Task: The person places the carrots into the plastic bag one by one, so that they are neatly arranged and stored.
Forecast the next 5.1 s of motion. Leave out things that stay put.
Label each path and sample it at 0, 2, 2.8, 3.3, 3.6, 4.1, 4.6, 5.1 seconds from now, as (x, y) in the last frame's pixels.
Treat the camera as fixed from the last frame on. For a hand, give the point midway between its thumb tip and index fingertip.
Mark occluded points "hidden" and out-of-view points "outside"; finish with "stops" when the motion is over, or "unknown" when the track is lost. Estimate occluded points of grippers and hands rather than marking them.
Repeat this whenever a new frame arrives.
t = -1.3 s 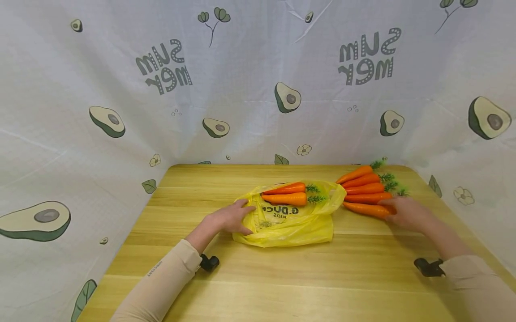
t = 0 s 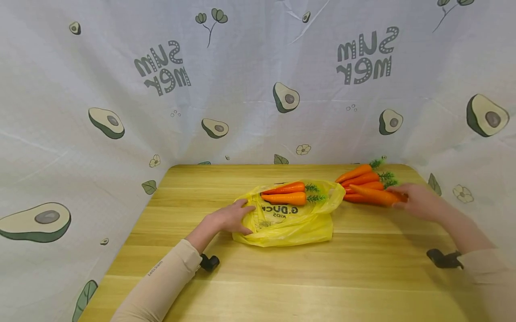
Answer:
orange carrot: (379, 196) (344, 178) (326, 179) (313, 183) (304, 186) (294, 191) (288, 199) (286, 203)
right hand: (400, 198) (366, 180) (347, 181) (334, 185) (326, 187) (315, 193) (309, 200) (308, 206)

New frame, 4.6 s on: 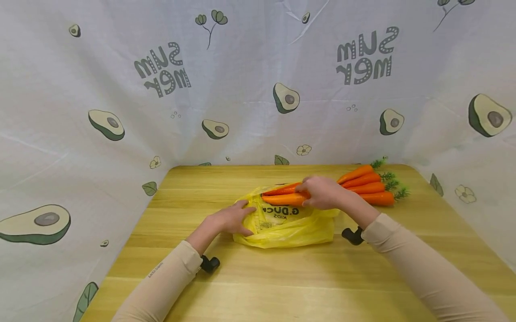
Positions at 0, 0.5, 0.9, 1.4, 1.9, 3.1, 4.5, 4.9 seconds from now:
orange carrot: (288, 199) (287, 204) (288, 207) stops
right hand: (309, 201) (309, 206) (308, 211) (306, 212) (306, 213) (310, 211) (353, 184) (367, 185)

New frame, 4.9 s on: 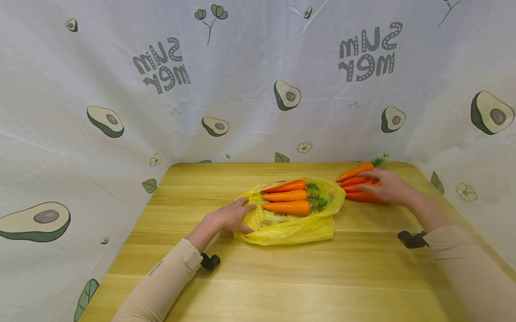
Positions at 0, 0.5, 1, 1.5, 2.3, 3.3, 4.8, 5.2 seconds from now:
right hand: (369, 183) (379, 188) (383, 191) (389, 195) (395, 200) (395, 199) (390, 191) (387, 189)

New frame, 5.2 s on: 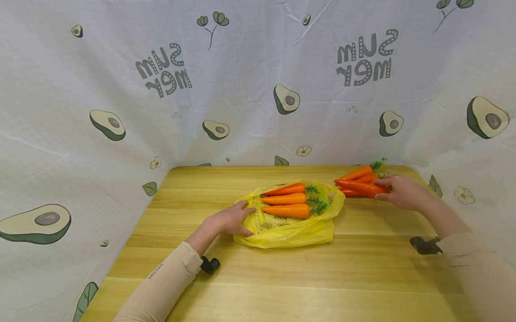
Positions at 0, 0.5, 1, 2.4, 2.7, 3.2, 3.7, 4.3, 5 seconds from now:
red-orange carrot: (362, 188) (357, 185) (352, 184) (327, 194) (320, 196) (312, 201) (300, 205) (290, 211) (284, 217)
right hand: (386, 191) (382, 187) (376, 187) (348, 198) (342, 200) (333, 203) (321, 208) (309, 213) (303, 219)

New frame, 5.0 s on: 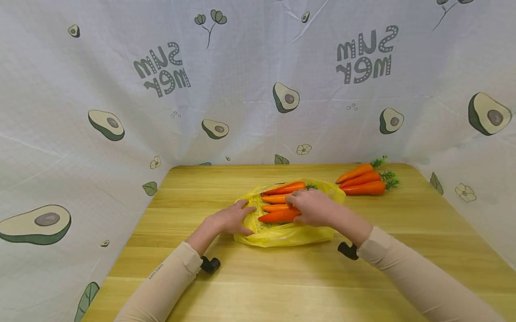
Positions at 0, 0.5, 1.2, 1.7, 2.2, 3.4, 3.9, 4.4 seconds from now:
right hand: (302, 218) (308, 222) (306, 219) (320, 200) (336, 185) (365, 180) (373, 185) unknown

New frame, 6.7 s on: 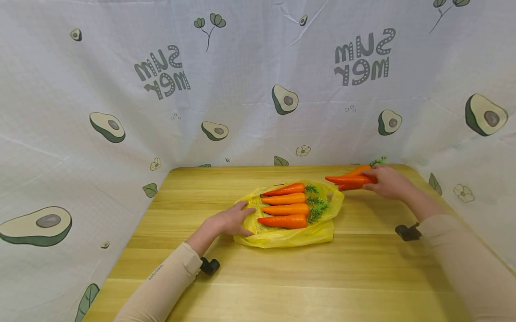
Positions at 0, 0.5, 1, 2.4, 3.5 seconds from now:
red-orange carrot: (352, 181) (340, 179) (326, 180) (289, 186) (285, 187)
right hand: (373, 181) (360, 180) (345, 181) (312, 186) (304, 186)

